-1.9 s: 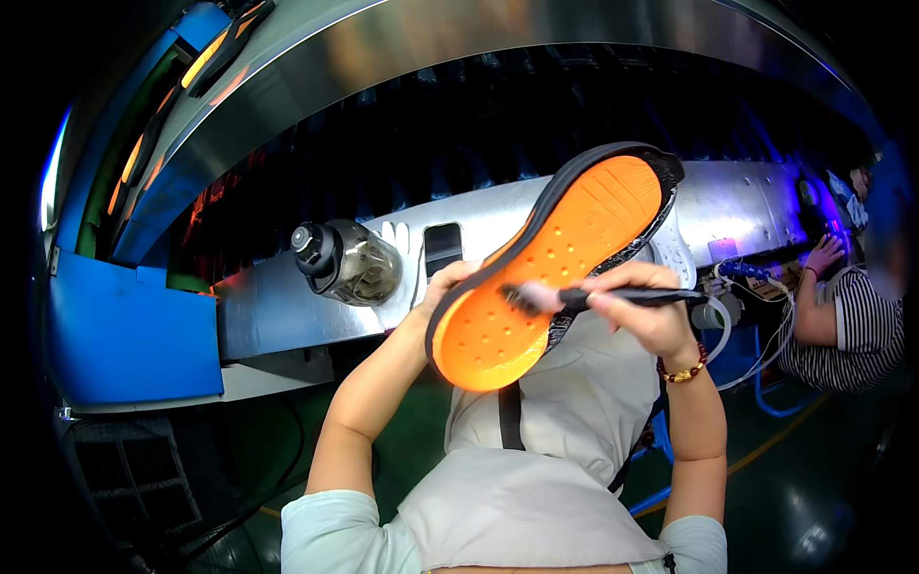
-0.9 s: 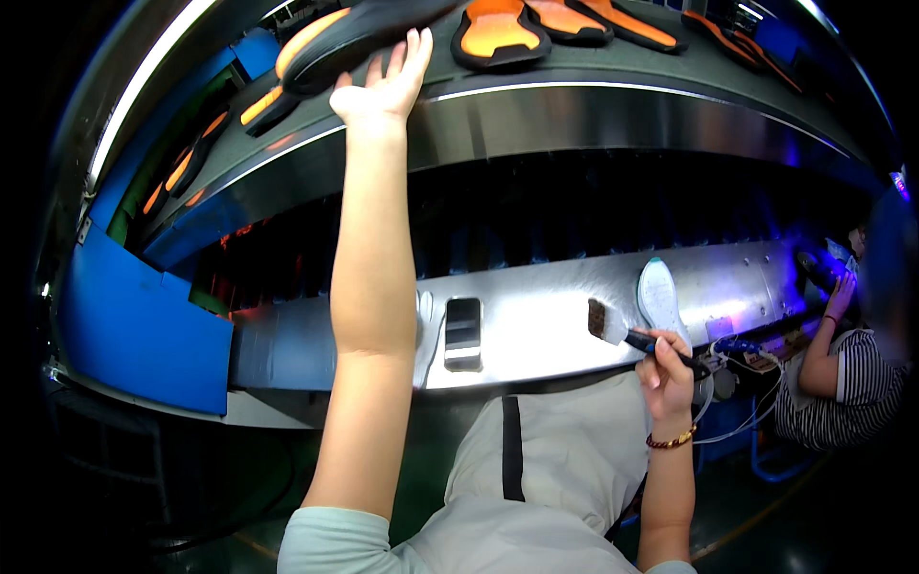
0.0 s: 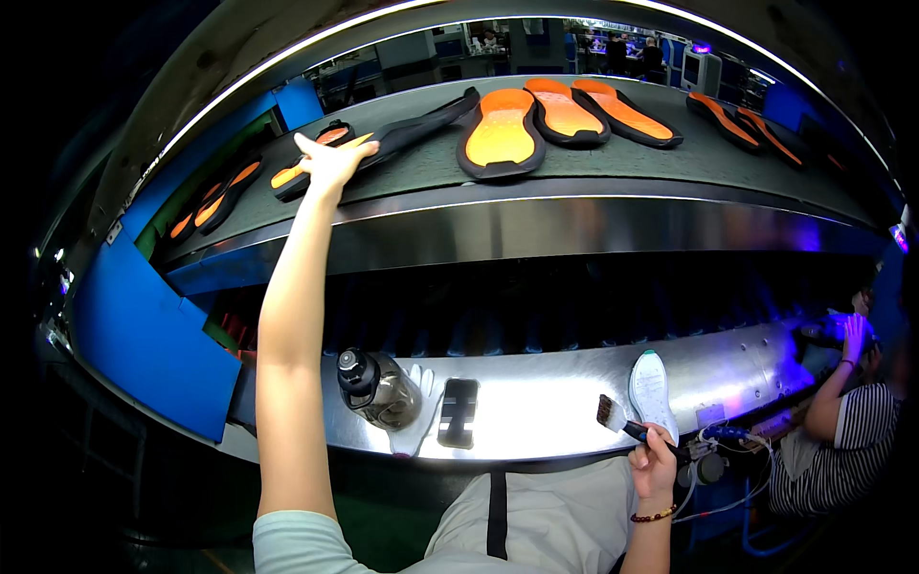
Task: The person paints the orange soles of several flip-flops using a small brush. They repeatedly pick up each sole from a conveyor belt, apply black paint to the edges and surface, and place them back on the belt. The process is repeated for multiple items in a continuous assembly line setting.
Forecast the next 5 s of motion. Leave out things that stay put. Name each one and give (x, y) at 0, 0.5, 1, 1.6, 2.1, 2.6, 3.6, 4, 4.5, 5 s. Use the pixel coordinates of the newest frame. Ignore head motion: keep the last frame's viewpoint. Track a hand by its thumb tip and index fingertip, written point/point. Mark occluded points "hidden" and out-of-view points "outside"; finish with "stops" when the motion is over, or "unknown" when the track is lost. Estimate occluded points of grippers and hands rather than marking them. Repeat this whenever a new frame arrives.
black-handled brush: (639, 432) (640, 432) (644, 430) (678, 425) (608, 395) (561, 458) (605, 442) (593, 497) (613, 487) (597, 481)
orange and black shoe sole: (501, 133) (504, 121) (608, 112) (559, 249) (555, 430) (533, 403) (543, 409) (519, 384) (519, 374) (544, 361)
left hand: (378, 146)/(295, 135) (537, 158)/(516, 143) (606, 143)/(597, 137) (498, 347)/(511, 306) (500, 392)/(563, 397) (491, 374)/(539, 372) (476, 375)/(531, 361) (447, 354)/(504, 331) (441, 335)/(505, 318) (447, 401)/(522, 369)
right hand: (652, 431)/(647, 426) (651, 432)/(647, 426) (654, 432)/(652, 426) (682, 430)/(685, 416) (610, 396)/(611, 384) (546, 449)/(547, 436) (587, 464)/(584, 451) (578, 507)/(574, 496) (604, 502)/(604, 485) (606, 495)/(608, 475)

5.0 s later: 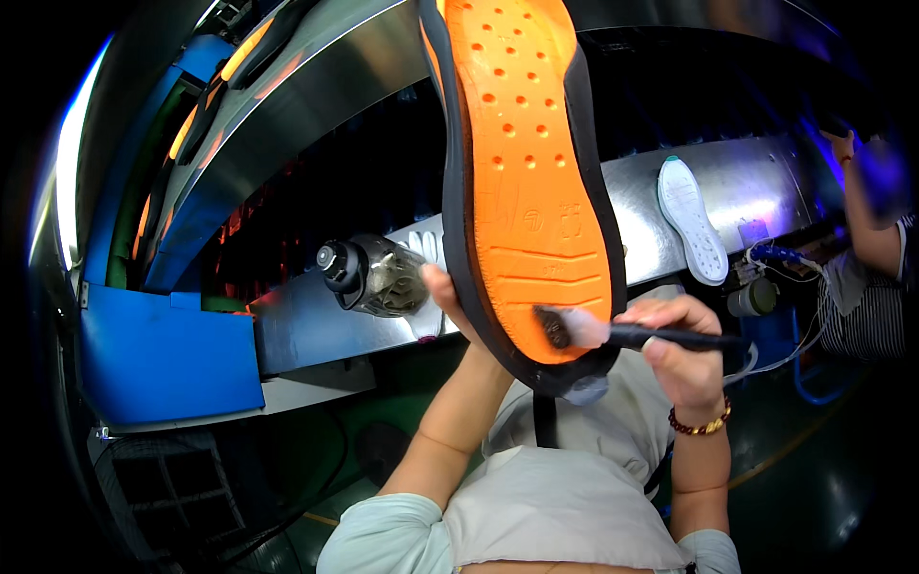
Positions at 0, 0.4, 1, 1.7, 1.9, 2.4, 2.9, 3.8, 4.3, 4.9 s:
black-handled brush: (635, 336) (634, 357) (633, 328) (653, 329) (677, 358) (692, 355) (683, 341) (665, 309) (658, 327) (664, 342)
orange and black shoe sole: (528, 179) (542, 166) (567, 158) (634, 235) (623, 295) (593, 313) (540, 247) (577, 259) (554, 235) (508, 196)
left hand: (417, 267)/(503, 197) (418, 233)/(472, 190) (438, 236)/(508, 180) (548, 188)/(603, 197) (583, 232)/(619, 254) (541, 257)/(570, 272) (478, 218)/(539, 216) (497, 222)/(570, 205) (469, 213)/(558, 171) (411, 193)/(510, 117)
right hand: (648, 354)/(648, 326) (631, 372)/(633, 350) (632, 357)/(629, 331) (647, 348)/(639, 326) (653, 378)/(643, 369) (674, 360)/(663, 353) (676, 358)/(680, 328) (646, 316)/(642, 299) (632, 338)/(627, 319) (650, 360)/(641, 339)

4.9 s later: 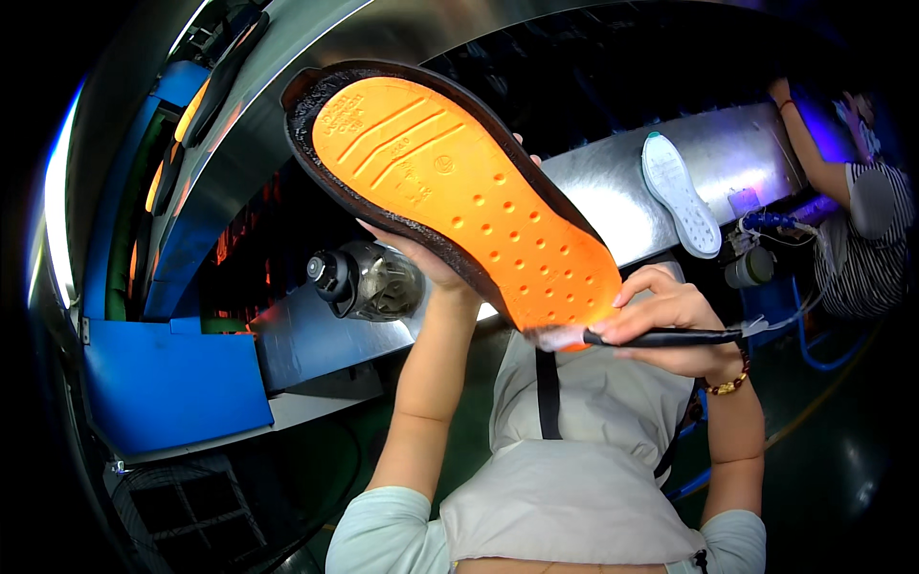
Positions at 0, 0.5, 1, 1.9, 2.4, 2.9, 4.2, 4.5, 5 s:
black-handled brush: (635, 337) (621, 333) (654, 341) (680, 288) (708, 280) (652, 295) (610, 283) (692, 235) (682, 232)
orange and black shoe sole: (457, 205) (539, 161) (611, 261) (566, 288) (562, 284) (559, 280) (520, 242) (371, 75) (277, 6)
left hand: (359, 217)/(451, 124) (455, 250)/(519, 206) (559, 244)/(587, 259) (470, 283)/(515, 289) unknown
right hand: (622, 356)/(608, 337) (612, 352)/(607, 326) (647, 364)/(635, 349) (679, 314)/(671, 299) (700, 305)/(695, 289) (635, 326)/(617, 312) (624, 272)/(613, 266) (740, 218)/(705, 225) (677, 244)/(676, 218)

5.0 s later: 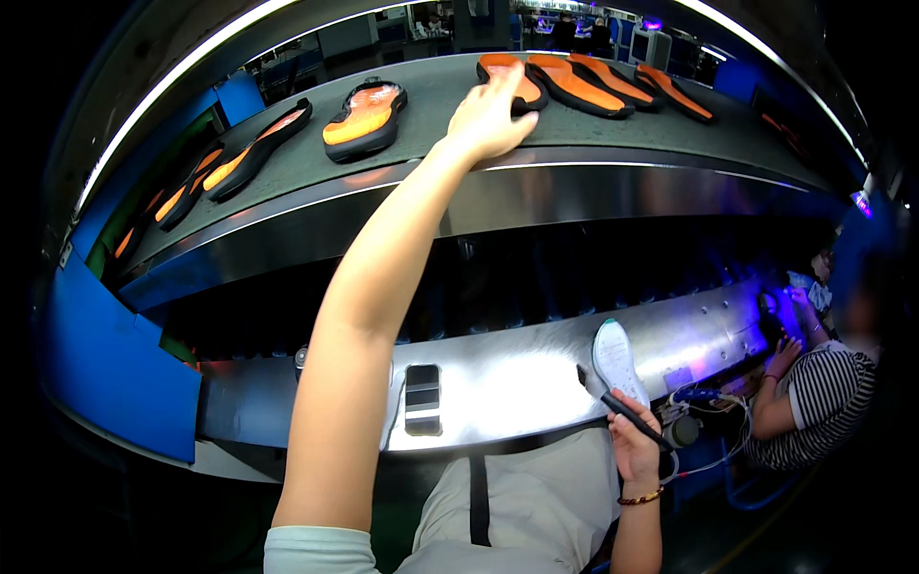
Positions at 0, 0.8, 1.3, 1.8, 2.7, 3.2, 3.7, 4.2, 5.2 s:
black-handled brush: (622, 409) (640, 403) (596, 396) (558, 474) (597, 423) (593, 475) (597, 482) (577, 468) (573, 474)
orange and black shoe sole: (510, 83) (511, 201) (523, 415) (496, 390) (512, 394) (476, 367) (477, 350) (547, 330) (557, 337)
left hand: (526, 122)/(504, 80) (456, 296)/(471, 242) (473, 367)/(530, 371) (447, 354)/(507, 351) (432, 361)/(487, 329) (393, 340)/(445, 299) (386, 324)/(432, 281) (436, 399)/(515, 364) (456, 358)/(512, 340)
right hand: (616, 419)/(619, 397) (640, 405)/(640, 393) (601, 397)/(601, 385) (542, 470)/(539, 462) (575, 440)/(573, 425) (584, 482)/(581, 470) (590, 492)/(586, 479) (585, 476)/(586, 457) (566, 494)/(562, 478)

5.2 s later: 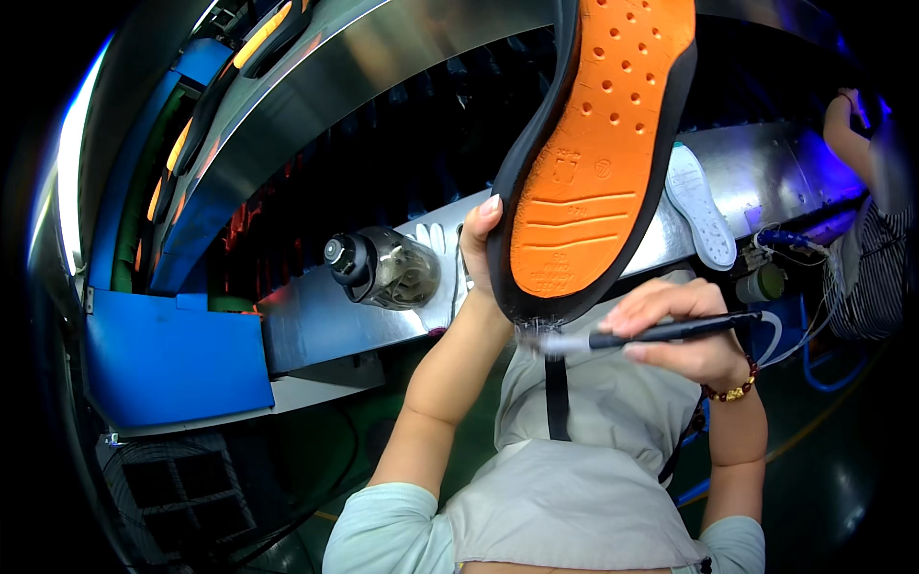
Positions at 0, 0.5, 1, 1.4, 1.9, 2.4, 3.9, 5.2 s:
black-handled brush: (639, 334) (665, 323) (698, 351) (700, 304) (658, 251) (612, 304) (689, 334) (686, 370)
orange and black shoe sole: (599, 155) (642, 256) (618, 313) (600, 298) (588, 244) (572, 236) (534, 194) (617, 315)
left hand: (476, 197)/(543, 164) (581, 239)/(620, 256) (563, 286)/(595, 302) (519, 277)/(559, 284) (534, 205)/(602, 215) (515, 205)/(579, 204) (428, 181)/(489, 134) (595, 271)/(611, 301)
right hand: (632, 361)/(626, 340) (648, 349)/(640, 338) (681, 357)/(668, 357) (688, 328)/(680, 317) (653, 257)/(648, 242) (606, 294)/(604, 281) (665, 352)/(663, 329) (674, 383)/(661, 376)

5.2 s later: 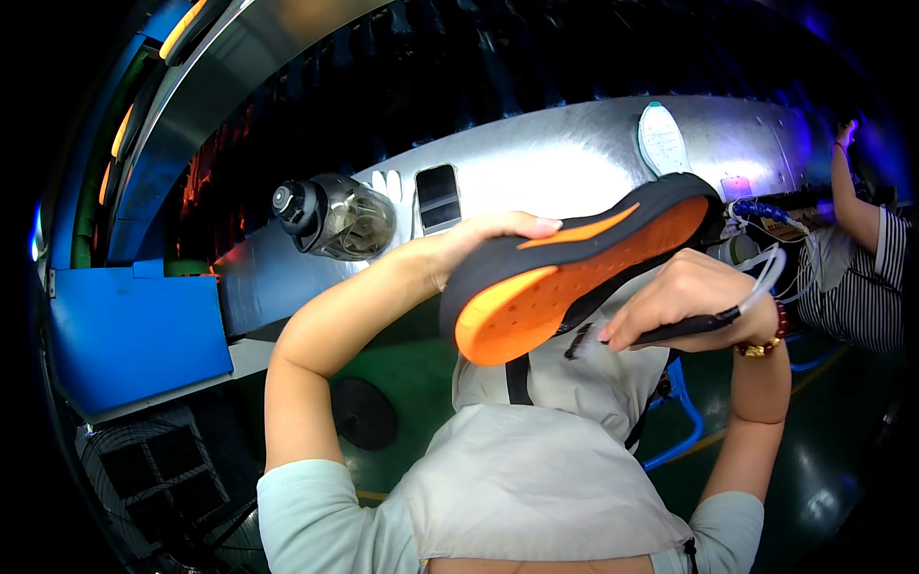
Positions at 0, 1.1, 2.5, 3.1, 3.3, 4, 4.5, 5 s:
black-handled brush: (653, 334) (699, 264) (689, 207) (703, 219) (708, 222) (719, 205) (750, 216) (637, 153)
orange and black shoe sole: (577, 270) hidden outside outside stops
orange and black shoe sole: hidden hidden hidden outside hidden hidden outside (568, 185)
right hand: (639, 347)/(625, 339) (691, 283)/(685, 269) (712, 221)/(707, 202) (713, 223)/(709, 212) (716, 224)/(713, 213) (717, 211)/(721, 199) (758, 225)/(760, 210) (641, 158)/(635, 140)

